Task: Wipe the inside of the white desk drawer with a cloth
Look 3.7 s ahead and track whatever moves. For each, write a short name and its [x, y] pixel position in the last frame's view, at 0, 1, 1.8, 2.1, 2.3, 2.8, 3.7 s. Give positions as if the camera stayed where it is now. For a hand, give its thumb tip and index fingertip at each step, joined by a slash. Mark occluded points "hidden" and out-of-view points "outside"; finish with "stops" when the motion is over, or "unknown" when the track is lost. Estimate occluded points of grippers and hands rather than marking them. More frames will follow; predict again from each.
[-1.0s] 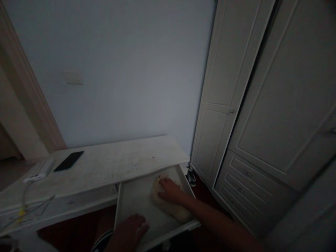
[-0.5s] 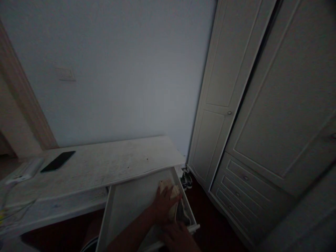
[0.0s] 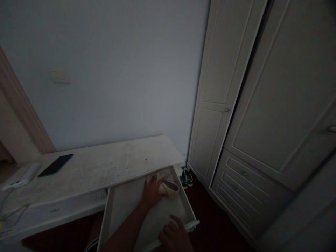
beige patterned cloth: [166, 185] [150, 229] [161, 184] [149, 192] [144, 206] [156, 219] [147, 184]
left hand: [164, 195]/[163, 180] [136, 248]/[147, 217] [154, 192]/[157, 178] [138, 200]/[145, 185] [131, 220]/[142, 198] [155, 236]/[160, 217] [144, 192]/[144, 181]
right hand: [155, 243]/[160, 236] [153, 244]/[157, 236] outside/[159, 239] [150, 251]/[159, 238] outside/[159, 238] [151, 248]/[158, 236] [150, 247]/[159, 238]

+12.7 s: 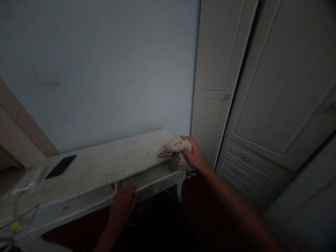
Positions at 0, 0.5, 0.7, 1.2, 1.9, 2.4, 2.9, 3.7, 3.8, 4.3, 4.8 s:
beige patterned cloth: [174, 151] [153, 183] [144, 186] [164, 188] [147, 217] [173, 142] [169, 142] stops
white desk drawer: [150, 182] [148, 182] [149, 179] [150, 180] [149, 177] stops
left hand: [139, 192]/[136, 191] [137, 188]/[138, 185] [134, 187]/[136, 183] [143, 183]/[140, 184] [141, 175]/[144, 162] [139, 168]/[142, 161] [140, 209]/[146, 203] [142, 223]/[147, 225] [141, 224]/[145, 226] [145, 204]/[147, 210] [152, 171]/[149, 171]
right hand: [182, 148]/[180, 139] [155, 195]/[155, 177] [147, 196]/[145, 182] [165, 183]/[166, 178] [144, 205]/[144, 194] [167, 138]/[171, 129] [154, 182]/[153, 178] [152, 216]/[153, 218] [155, 211]/[155, 215] [153, 213]/[153, 216] [164, 151]/[166, 151]

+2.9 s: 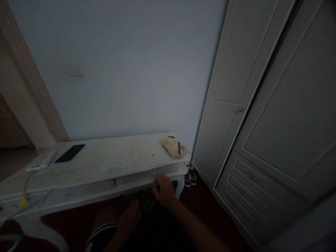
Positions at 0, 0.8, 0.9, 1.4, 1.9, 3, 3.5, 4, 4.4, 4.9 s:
beige patterned cloth: [174, 147] [174, 147] [174, 147] [174, 147] [172, 146] [178, 146] [176, 187] [151, 199] [154, 194] [154, 196]
white desk drawer: [151, 177] [151, 177] [151, 177] [151, 177] [151, 177] [151, 184] [150, 190] [150, 197] stops
left hand: [136, 211]/[142, 206] [137, 227]/[140, 229] [135, 227]/[138, 230] [142, 207]/[143, 213] [154, 173]/[151, 173] [156, 187]/[152, 192] unknown
right hand: [155, 185]/[155, 182] [148, 221]/[147, 224] [151, 217]/[150, 220] [149, 218]/[148, 222] [170, 155]/[172, 155] [183, 150]/[185, 145] [185, 190]/[182, 178] [159, 197]/[156, 180] [160, 207]/[153, 191] [159, 203]/[151, 193]

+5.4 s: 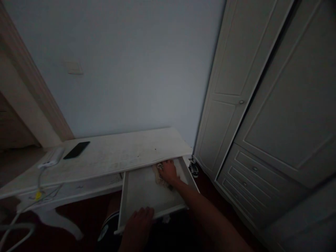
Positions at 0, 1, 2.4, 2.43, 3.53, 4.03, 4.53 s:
beige patterned cloth: [163, 175] [174, 184] [173, 176] [173, 176] [122, 204] [101, 214] [116, 201]
left hand: [148, 220]/[153, 213] [149, 221]/[152, 211] [148, 220]/[147, 220] [145, 219]/[145, 219] unknown
right hand: [160, 169]/[161, 163] [177, 188]/[169, 182] [174, 175]/[171, 167] [172, 173]/[170, 166] [122, 224]/[119, 206] [122, 235]/[118, 209] [149, 230]/[149, 222]

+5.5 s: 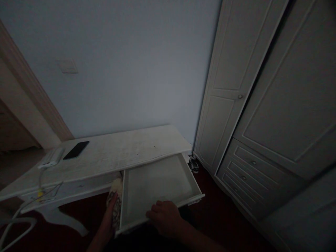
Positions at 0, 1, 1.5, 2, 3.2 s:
beige patterned cloth: [116, 198] [130, 189] [173, 187] [178, 176] [145, 207]
left hand: [120, 193]/[122, 196] [136, 193]/[130, 182] [175, 201]/[178, 184] [179, 179]/[184, 170] [146, 212]/[152, 200]
right hand: [149, 224]/[151, 217] [148, 224]/[150, 217] [196, 187]/[197, 179] [197, 184]/[194, 185] [197, 183]/[195, 187]

